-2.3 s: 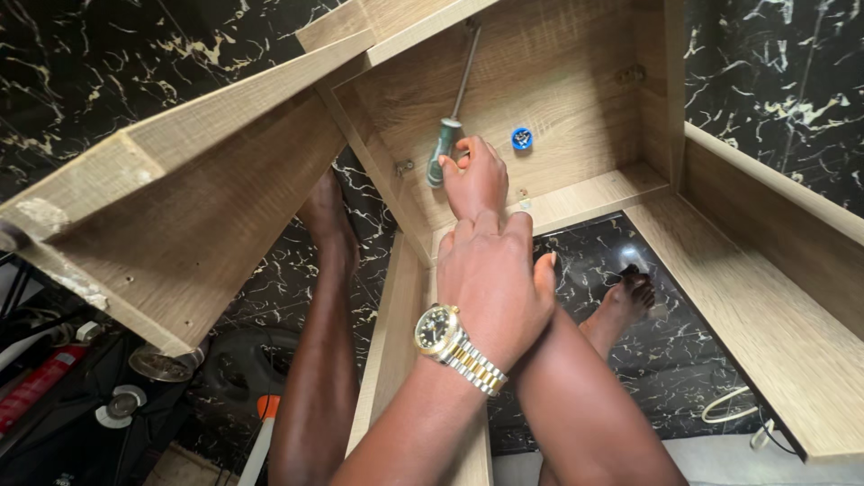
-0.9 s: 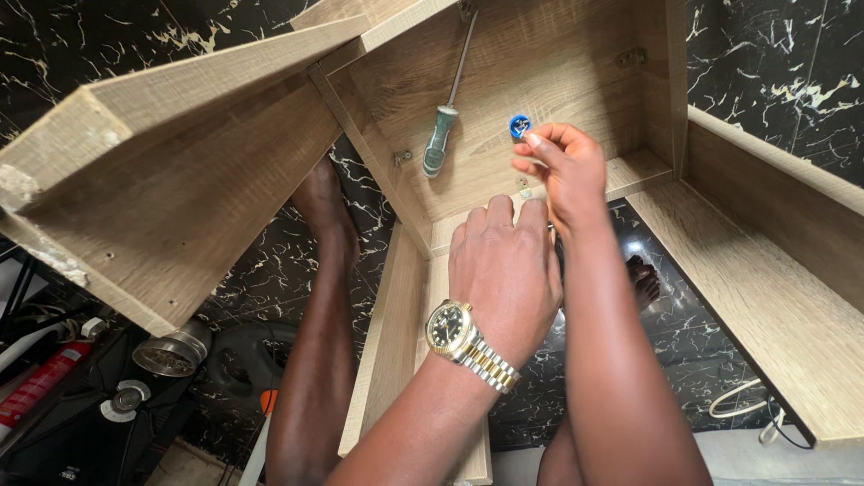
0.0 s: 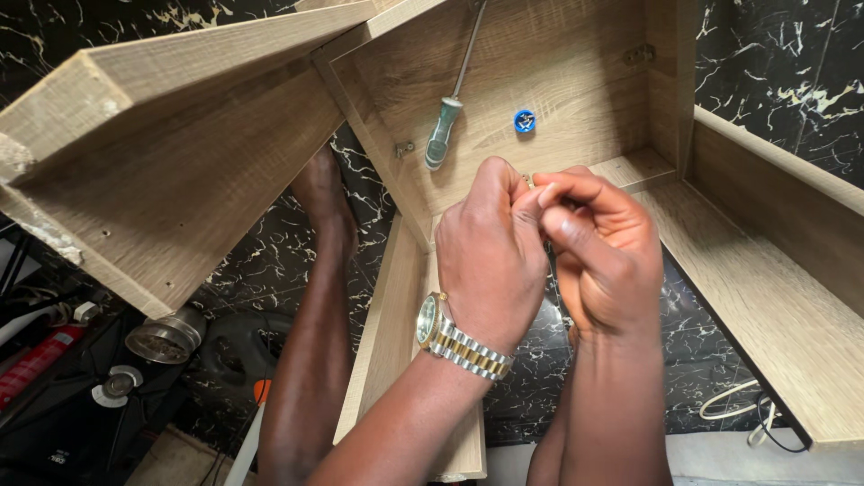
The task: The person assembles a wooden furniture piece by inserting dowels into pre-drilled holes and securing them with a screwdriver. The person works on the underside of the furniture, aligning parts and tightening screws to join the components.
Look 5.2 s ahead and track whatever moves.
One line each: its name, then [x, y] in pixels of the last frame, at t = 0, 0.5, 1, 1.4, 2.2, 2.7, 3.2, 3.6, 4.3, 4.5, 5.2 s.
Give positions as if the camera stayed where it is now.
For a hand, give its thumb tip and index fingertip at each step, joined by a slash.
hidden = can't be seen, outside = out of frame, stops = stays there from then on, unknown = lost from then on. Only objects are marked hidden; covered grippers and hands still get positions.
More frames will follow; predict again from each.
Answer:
left hand: [540, 182]/[518, 206] [543, 194]/[538, 204] [556, 226]/[556, 175] [556, 216]/[551, 205] [567, 222]/[550, 207] [584, 232]/[567, 220] [583, 230]/[569, 214] [582, 226]/[565, 214] [580, 225]/[560, 211] [578, 224]/[560, 211] [556, 220]/[537, 201]
right hand: [550, 223]/[547, 187] [551, 208]/[555, 189] [575, 207]/[572, 191] [570, 218]/[572, 199] [618, 154]/[614, 147] [626, 78]/[636, 65] [639, 62]/[635, 69] [639, 63]/[636, 77] [636, 67]/[631, 78] stops

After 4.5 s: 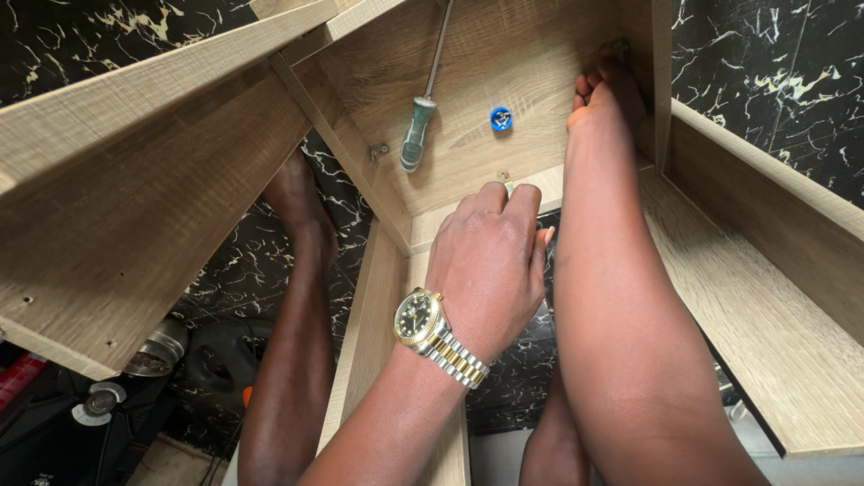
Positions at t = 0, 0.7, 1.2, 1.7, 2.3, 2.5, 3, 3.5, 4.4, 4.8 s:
left hand: [544, 235]/[525, 221] [520, 231]/[500, 213] [502, 227]/[482, 199] [500, 227]/[476, 203] [498, 225]/[474, 201] [496, 227]/[473, 204] [484, 194]/[471, 186] [485, 174]/[478, 216] [492, 182]/[486, 211] [459, 192]/[451, 201]
right hand: [605, 57]/[603, 64] [606, 53]/[607, 60] [511, 137]/[523, 136] [501, 125]/[519, 123] [505, 119]/[512, 121] [506, 117]/[515, 122] [510, 128]/[516, 133] [484, 197]/[500, 195] [497, 219]/[500, 199] [520, 189]/[520, 179]

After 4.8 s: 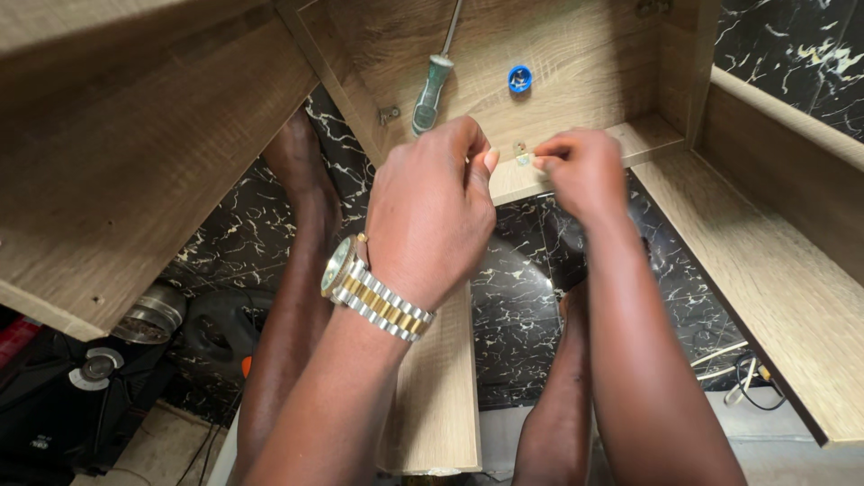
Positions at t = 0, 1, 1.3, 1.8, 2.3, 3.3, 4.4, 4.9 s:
left hand: [490, 149]/[480, 159] [473, 135]/[464, 146] [467, 132]/[462, 146] [413, 102]/[417, 119] [410, 102]/[417, 121] [424, 99]/[425, 113] [424, 89]/[427, 101] [422, 89]/[425, 101]
right hand: [537, 160]/[538, 150] [525, 149]/[529, 144] [534, 138]/[534, 134] [530, 147]/[535, 149] [528, 147]/[538, 146] [617, 58]/[615, 65] [645, 29]/[635, 40] [648, 13]/[638, 30]

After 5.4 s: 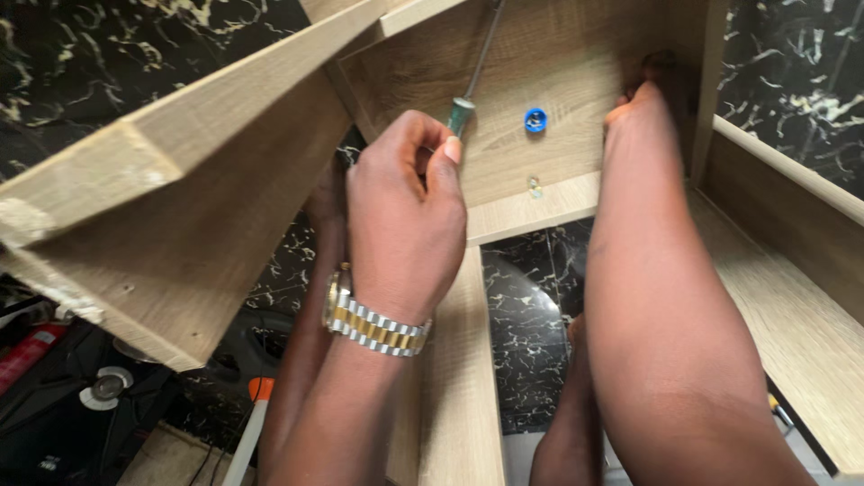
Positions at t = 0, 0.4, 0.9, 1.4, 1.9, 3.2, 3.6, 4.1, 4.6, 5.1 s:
green-handled screwdriver: [463, 104] [463, 104] [463, 104] [463, 104] [460, 107] [405, 123] [399, 135] [399, 129] [387, 117] [369, 117]
blue bottle cap holding screws: [535, 120] [535, 120] [535, 120] [535, 120] [535, 120] [532, 119] [565, 46] stops
left hand: [447, 143]/[449, 157] [417, 117]/[429, 134] [418, 123]/[429, 139] [381, 112]/[389, 131] [384, 114]/[390, 128] [439, 133]/[435, 189] [435, 140]/[434, 197] [438, 147]/[433, 200] [432, 143]/[422, 197] [427, 136]/[430, 169]
right hand: [646, 61]/[636, 73] [644, 71]/[636, 80] [648, 58]/[639, 66] [646, 66]/[638, 71] [442, 111]/[479, 122] [512, 139]/[549, 109] [563, 57]/[583, 29] [515, 24]/[530, 19] [521, 22]/[526, 19] [508, 15]/[522, 15]

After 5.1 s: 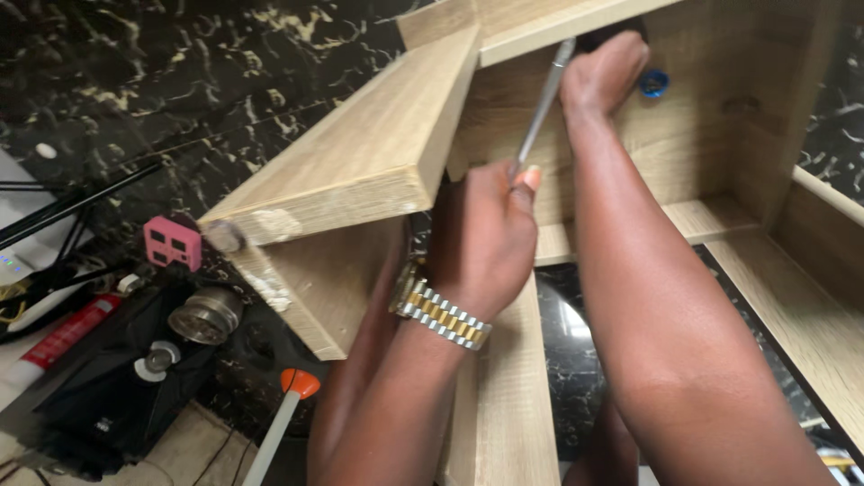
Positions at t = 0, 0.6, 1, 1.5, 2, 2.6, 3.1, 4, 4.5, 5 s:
green-handled screwdriver: hidden [523, 179] [525, 187] [526, 191] hidden [546, 202] [573, 189] [601, 162] [604, 136] [577, 150]
left hand: [539, 165]/[533, 194] [537, 175]/[527, 211] [540, 176]/[530, 219] [540, 174]/[527, 216] [544, 170]/[529, 208] [541, 173]/[527, 215] [541, 175]/[527, 218] [542, 172]/[522, 220] [545, 172]/[530, 212] [542, 178]/[525, 224]
right hand: [592, 47]/[607, 48] [607, 48]/[612, 49] [609, 51]/[609, 51] [606, 47]/[609, 50] [610, 53]/[611, 48] [615, 49]/[615, 47] [605, 48]/[613, 43] [606, 64]/[606, 60] [605, 65]/[609, 55] [611, 56]/[614, 57]

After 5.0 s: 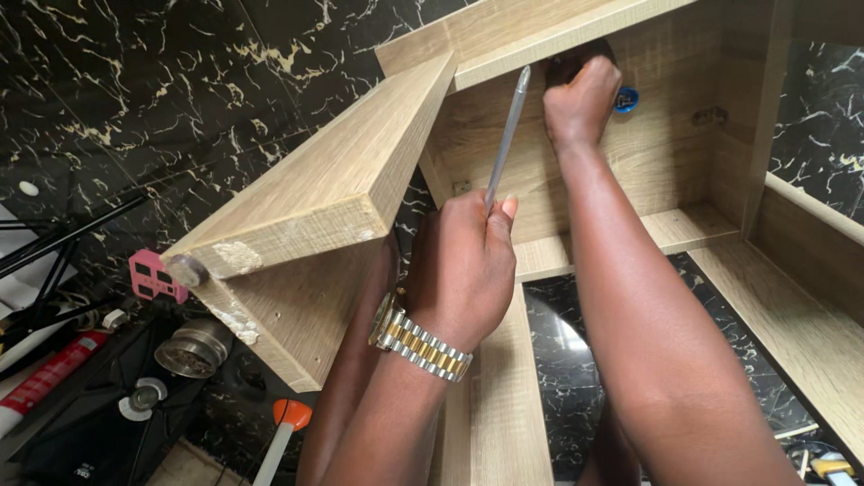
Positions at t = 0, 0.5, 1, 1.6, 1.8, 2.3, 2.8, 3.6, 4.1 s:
green-handled screwdriver: [494, 181] [498, 179] [474, 172] [574, 333] [655, 467] [714, 485] [670, 374] [593, 203] [594, 202]
left hand: [514, 195]/[501, 239] [514, 195]/[502, 237] [488, 206]/[480, 223] [601, 347]/[555, 330] [544, 456]/[500, 384] [606, 470]/[552, 417] [564, 446]/[528, 422] [562, 451]/[523, 419] [561, 442]/[521, 414]
right hand: [580, 77]/[583, 77] [577, 74]/[581, 67] [589, 50]/[608, 42] [577, 403]/[568, 337] [623, 484]/[622, 441] [667, 484]/[670, 462] [648, 364]/[636, 371] [586, 201]/[587, 203] [589, 218]/[590, 207]

